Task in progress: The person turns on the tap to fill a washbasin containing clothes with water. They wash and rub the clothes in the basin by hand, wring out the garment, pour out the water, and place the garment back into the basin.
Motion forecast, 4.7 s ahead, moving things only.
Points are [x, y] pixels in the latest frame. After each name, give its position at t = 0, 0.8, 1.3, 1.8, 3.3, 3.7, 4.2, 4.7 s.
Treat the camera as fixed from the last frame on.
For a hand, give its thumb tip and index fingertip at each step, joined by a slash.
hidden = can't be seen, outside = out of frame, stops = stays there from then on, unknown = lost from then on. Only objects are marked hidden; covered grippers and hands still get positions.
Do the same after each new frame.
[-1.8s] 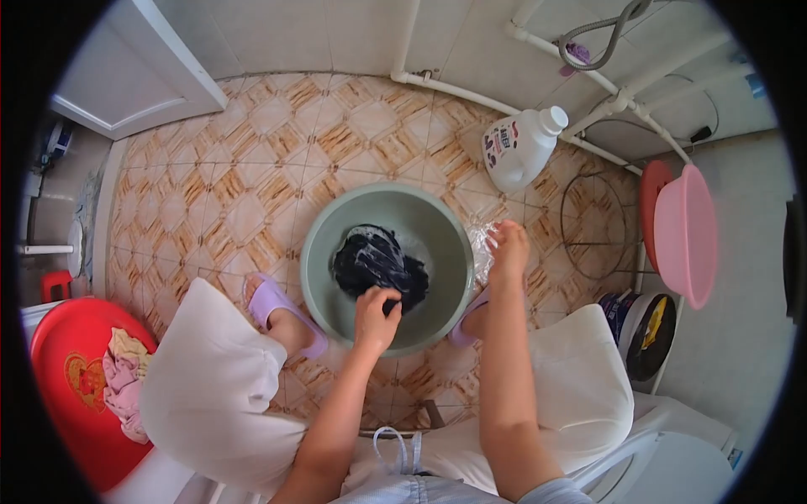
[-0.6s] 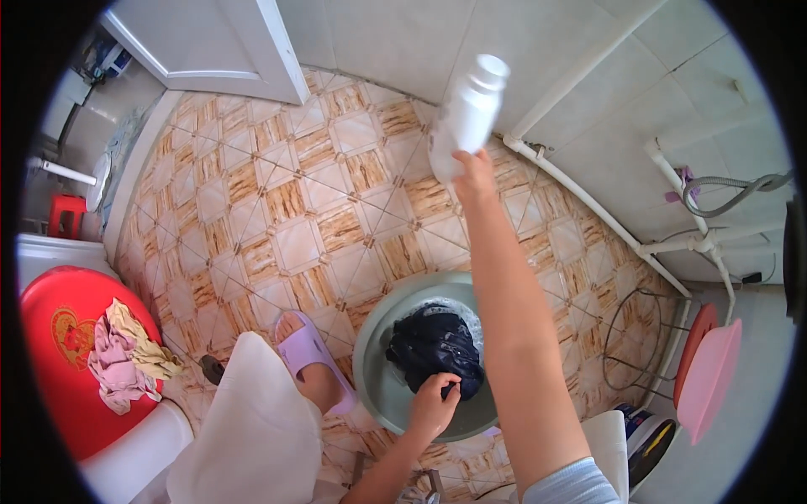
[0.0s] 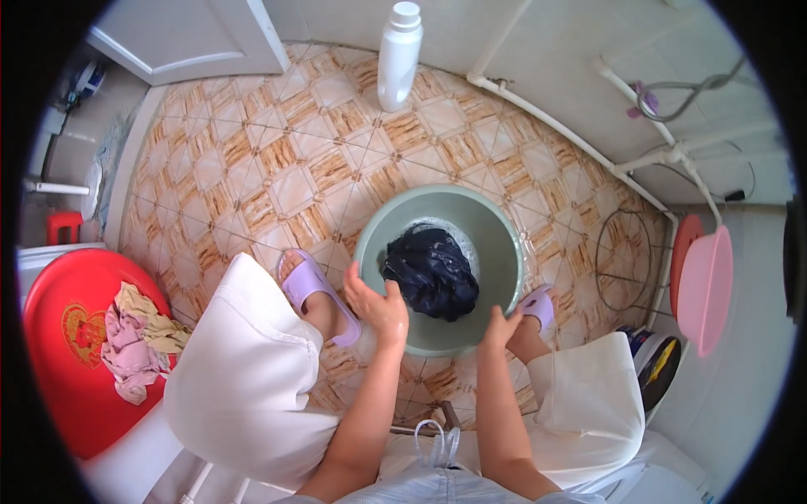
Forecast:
green washbasin: [438, 270] [515, 204] [520, 201] [520, 201] [524, 208] [534, 212] stops
left hand: [390, 281]/[365, 264] [450, 285]/[446, 274] [481, 249]/[484, 249] [486, 261]/[486, 256] [495, 272]/[497, 270] [476, 248]/[480, 248] [480, 248]/[487, 247] [480, 250]/[488, 248]
right hand: [499, 306]/[512, 299] [511, 262]/[510, 259] [754, 114]/[739, 110] unknown

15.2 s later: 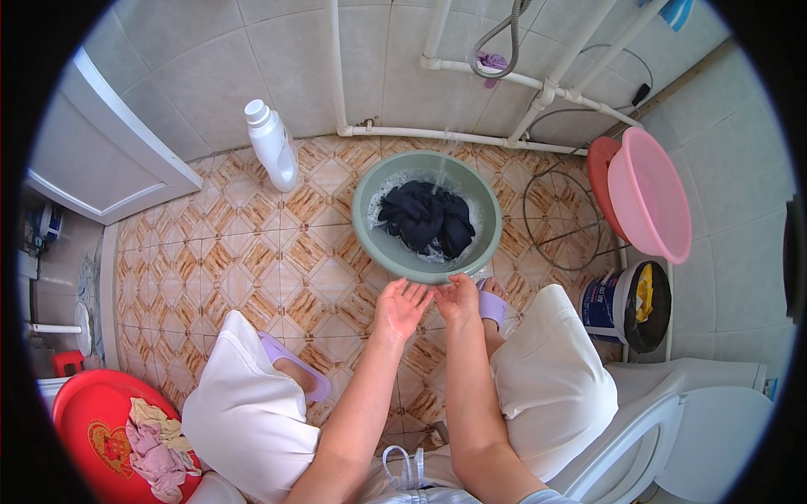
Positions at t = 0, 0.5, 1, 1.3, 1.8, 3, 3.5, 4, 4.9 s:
green washbasin: [426, 217] [426, 217] [426, 217] [426, 217] [426, 217] [426, 217] [418, 228] [393, 274] [379, 294]
dark navy garment: [426, 219] [426, 219] [426, 219] [426, 219] [426, 219] [426, 219] [426, 219] [426, 219] [378, 288]
left hand: [402, 279]/[412, 274] [405, 277]/[413, 275] [405, 277]/[412, 276] [406, 277]/[413, 275] [406, 277]/[412, 276] [409, 278]/[418, 274] [395, 288]/[399, 286] [346, 331]/[364, 334] [381, 291]/[372, 267]

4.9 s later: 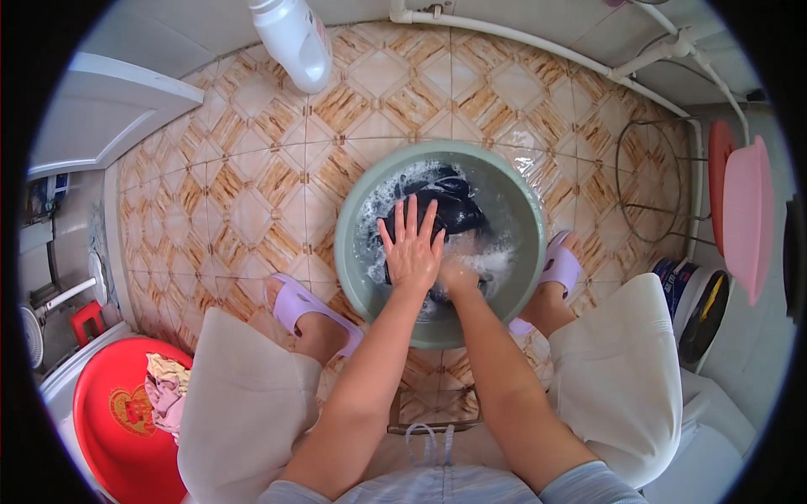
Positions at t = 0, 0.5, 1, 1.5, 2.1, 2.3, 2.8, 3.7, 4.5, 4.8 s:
dark navy garment: [435, 224] [436, 232] [415, 244] [431, 253] [430, 257] [439, 259] [420, 264] [414, 262] [425, 269] [423, 273]
left hand: [441, 233]/[433, 201] [427, 240]/[416, 226] [368, 207]/[395, 209] [409, 244]/[421, 241] [425, 268]/[411, 240] [432, 273]/[413, 259] [371, 220]/[404, 220] [382, 212]/[417, 221] [396, 244]/[398, 239] [430, 255]/[409, 245]
right hand: [438, 257]/[444, 248] [473, 238]/[485, 225] [377, 263]/[387, 263] [433, 234]/[448, 248] [434, 239]/[447, 213] [447, 222]/[456, 202] [421, 242]/[437, 220] [390, 276]/[401, 244] [444, 235]/[464, 211] [447, 230]/[447, 224]

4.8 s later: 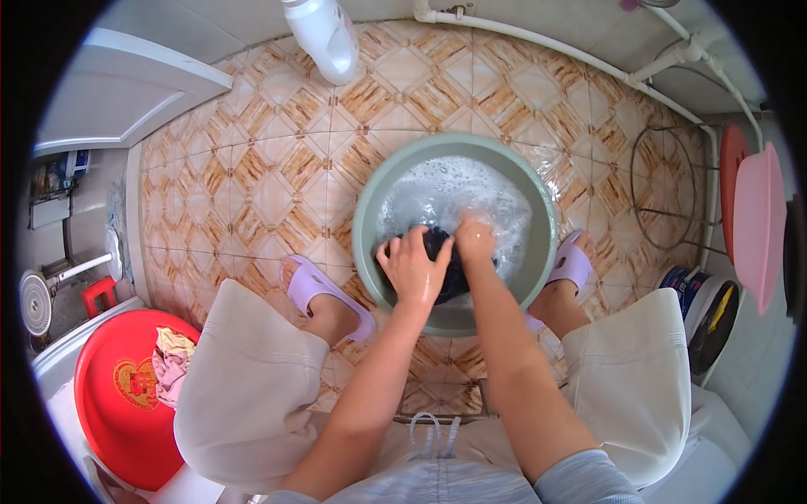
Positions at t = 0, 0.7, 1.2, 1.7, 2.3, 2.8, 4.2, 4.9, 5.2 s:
dark navy garment: [436, 262] [457, 241] [475, 248] [443, 248] [443, 252] [419, 248] [464, 252] [524, 443] [469, 255]
left hand: [443, 244]/[424, 232] [454, 285]/[436, 246] [448, 279]/[440, 250] [428, 199]/[433, 196] [421, 230]/[437, 224] [412, 220]/[426, 229] [429, 267]/[442, 265] [213, 328]/[111, 164] [386, 245]/[384, 205]
right hand: [462, 223]/[463, 217] [440, 246]/[460, 221] [478, 194]/[475, 195] [458, 227]/[459, 216] [439, 209]/[455, 189] [408, 237]/[418, 234] [472, 257]/[454, 227] unknown

